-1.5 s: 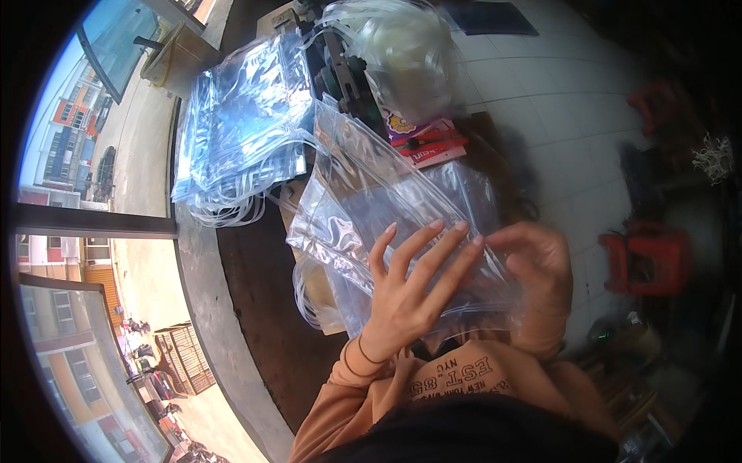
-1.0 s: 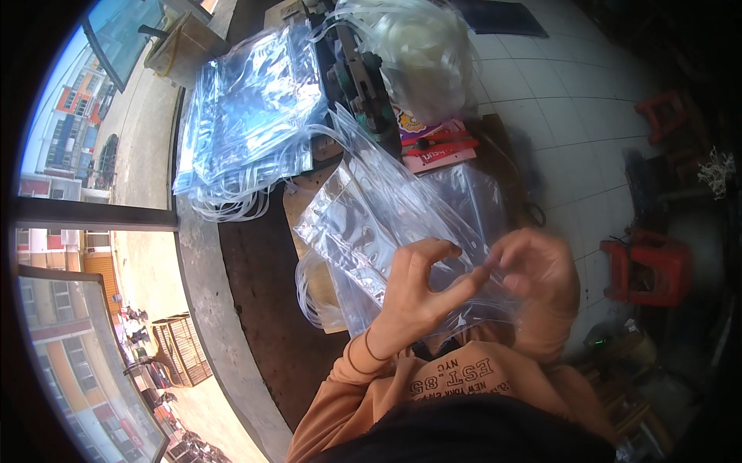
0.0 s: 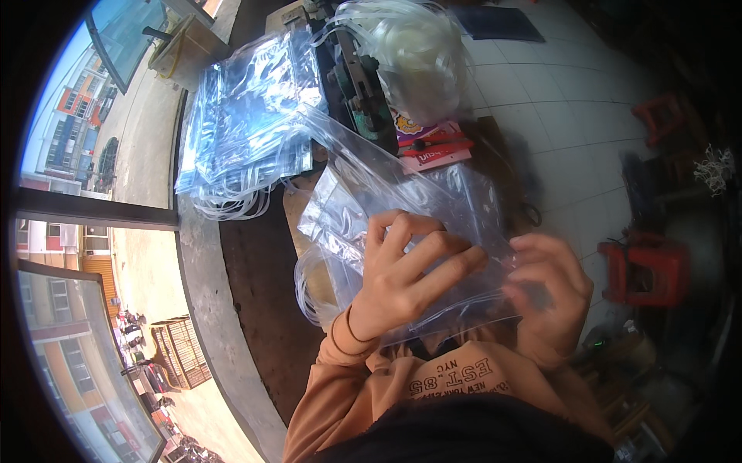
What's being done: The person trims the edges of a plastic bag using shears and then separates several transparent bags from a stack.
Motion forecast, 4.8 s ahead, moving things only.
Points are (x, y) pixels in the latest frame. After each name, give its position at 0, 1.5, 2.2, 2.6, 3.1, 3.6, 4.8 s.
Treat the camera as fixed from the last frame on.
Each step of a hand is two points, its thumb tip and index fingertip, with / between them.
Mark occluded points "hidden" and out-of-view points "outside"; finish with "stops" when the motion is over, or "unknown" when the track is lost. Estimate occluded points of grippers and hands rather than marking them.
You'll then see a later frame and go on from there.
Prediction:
clear plastic bag with handles: (412, 220) (413, 247) (370, 265) (395, 230) (397, 236) (400, 242) (396, 249)
left hand: (469, 271)/(472, 253) (367, 208)/(330, 185) (362, 147)/(348, 132) (469, 333)/(472, 301) (462, 337)/(469, 311) (459, 345)/(466, 319) (466, 364)/(450, 337)
right hand: (497, 288)/(517, 271) (609, 245)/(584, 260) (456, 324)/(451, 326) (486, 294)/(472, 306) (487, 305)/(483, 312) (483, 322)/(481, 326) (519, 231)/(519, 201)

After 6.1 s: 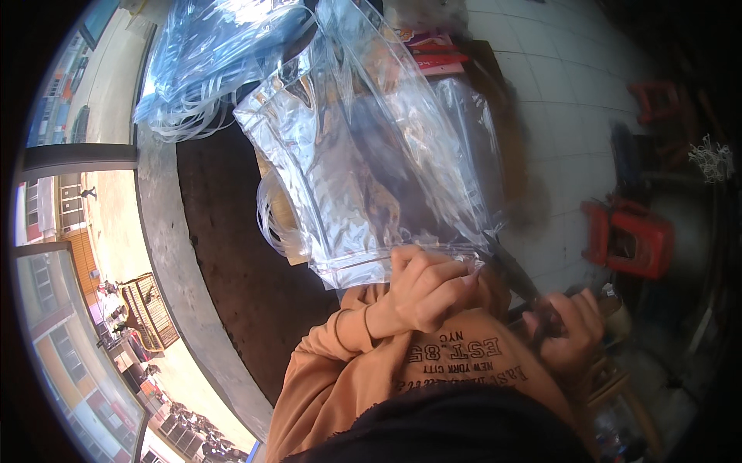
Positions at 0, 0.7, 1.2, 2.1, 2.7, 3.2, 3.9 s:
clear plastic bag with handles: (388, 150) (404, 155) (400, 173) (386, 190) (387, 188) (387, 190) (389, 195)
black-handled shears: (522, 287) (527, 299) (518, 300) (498, 282) stops
left hand: (472, 266)/(463, 279) (484, 271)/(465, 240) (487, 271)/(484, 238) (470, 260)/(478, 251) (471, 271)/(485, 247) (471, 278)/(486, 252) (473, 278)/(488, 250)
right hand: (531, 315)/(551, 299) (525, 360)/(519, 335) (526, 342)/(515, 330) (488, 315)/(491, 300) stops

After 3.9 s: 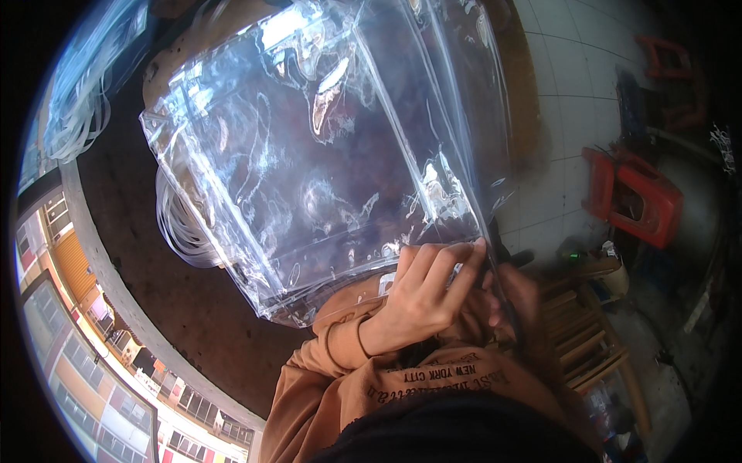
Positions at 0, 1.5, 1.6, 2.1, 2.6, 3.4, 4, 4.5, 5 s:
black-handled shears: (494, 266) (495, 264) (495, 264) (497, 264) (498, 260) (501, 252) (517, 91) (524, 97) (524, 97)
left hand: (459, 272)/(482, 240) (461, 276)/(483, 241) (461, 275)/(483, 241) (462, 280)/(483, 244) (465, 279)/(482, 243) (466, 276)/(483, 244) (450, 272)/(476, 243) (454, 279)/(468, 253) (441, 314)/(457, 287)
right hand: (477, 321)/(486, 287) (478, 312)/(483, 277) (479, 313)/(485, 277) (480, 318)/(488, 270) (478, 317)/(484, 271) (485, 300)/(492, 261) (519, 111)/(531, 87) (478, 239)/(487, 233) (513, 151)/(516, 151)

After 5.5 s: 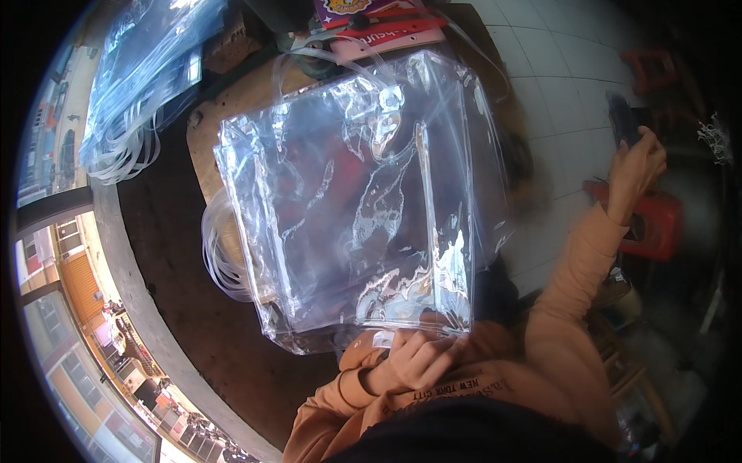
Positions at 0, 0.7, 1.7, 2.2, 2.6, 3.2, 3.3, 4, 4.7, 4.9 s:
clear plastic bag with handles: (354, 214) (362, 211) (339, 200) (339, 192) (347, 218) (375, 212) (376, 214) (371, 216) (369, 215) (376, 218)
black-handled shears: (515, 148) (515, 148) (493, 144) (550, 187) (536, 240) (502, 266) (502, 267) (519, 255) (511, 252) (505, 252)
left hand: (448, 347)/(463, 332) (465, 350)/(471, 330) (425, 307)/(435, 271) (395, 279)/(423, 253) (416, 197)/(438, 194) (465, 189)/(469, 175) (458, 186)/(465, 174) (452, 180)/(455, 173) (451, 178)/(461, 173) (467, 187)/(466, 179)
right hand: (627, 134)/(635, 127) (472, 236)/(467, 231) (494, 168)/(508, 133) (547, 216)/(556, 172) (512, 286)/(520, 250) (490, 311)/(502, 284) (490, 312)/(503, 284) (498, 292)/(519, 262) (499, 296)/(521, 263) (501, 289)/(522, 259)

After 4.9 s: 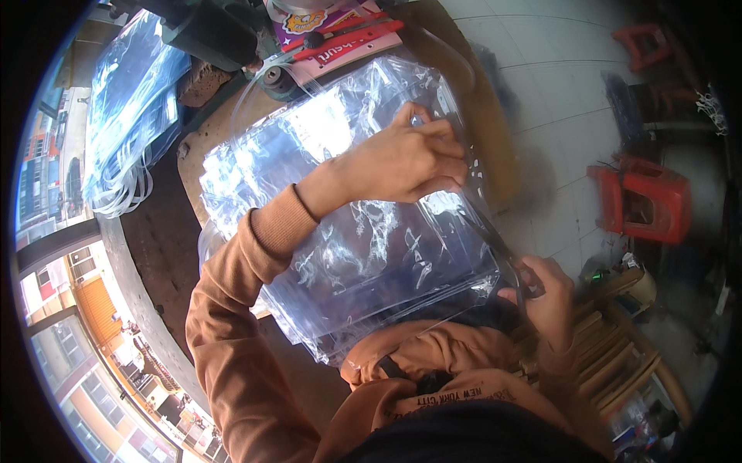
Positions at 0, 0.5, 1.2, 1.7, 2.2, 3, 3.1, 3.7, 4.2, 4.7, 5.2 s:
clear plastic bag with handles: (362, 229) (370, 232) (374, 237) (375, 239) (374, 235) (374, 235) (374, 235) (377, 234) (372, 229) stops
left hand: (454, 191)/(453, 182) (459, 188)/(449, 180) (465, 187)/(453, 177) (465, 187)/(452, 177) (456, 175)/(451, 163) (462, 172)/(451, 163) (462, 172)/(451, 163) (463, 170)/(452, 161) (456, 167)/(446, 157) (457, 164)/(446, 155) (448, 160)/(438, 148)
right hand: (500, 293)/(521, 261) (504, 290)/(515, 263) (507, 296)/(513, 278) (510, 294)/(516, 276) (511, 304)/(514, 295) (508, 295)/(512, 276) (505, 294)/(511, 275) (501, 294)/(508, 275) (498, 289)/(506, 267) stops

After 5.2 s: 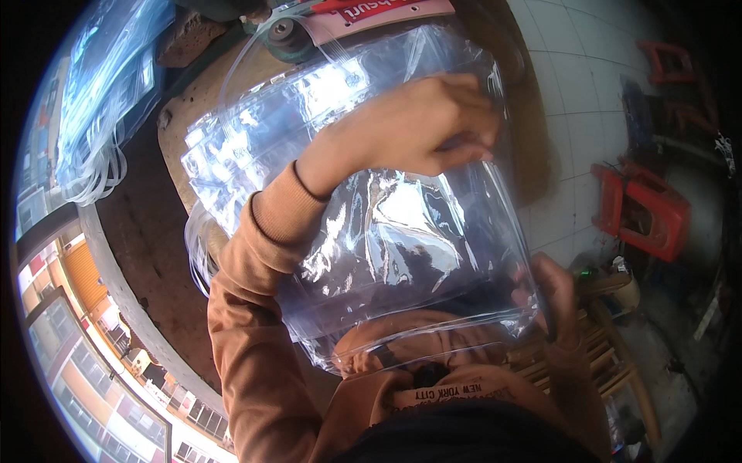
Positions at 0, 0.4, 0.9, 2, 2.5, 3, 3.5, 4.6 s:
clear plastic bag with handles: (388, 218) (390, 215) (389, 214) (363, 205) (359, 203) (358, 205) (362, 208) (366, 227)
black-handled shears: (525, 255) (522, 251) (522, 251) (524, 115) (527, 143) stops
left hand: (484, 158)/(474, 142) (484, 158)/(474, 144) (484, 156)/(474, 142) (473, 249)/(474, 214) (471, 229)/(476, 218) (462, 217)/(467, 208) (447, 209)/(460, 200) (214, 138)/(209, 141)
right hand: (506, 295)/(516, 270) (502, 290)/(511, 259) (503, 286)/(511, 264) (523, 161)/(546, 130) (495, 240)/(503, 227) (475, 249)/(481, 236) (473, 243)/(478, 231) (458, 233)/(469, 224)

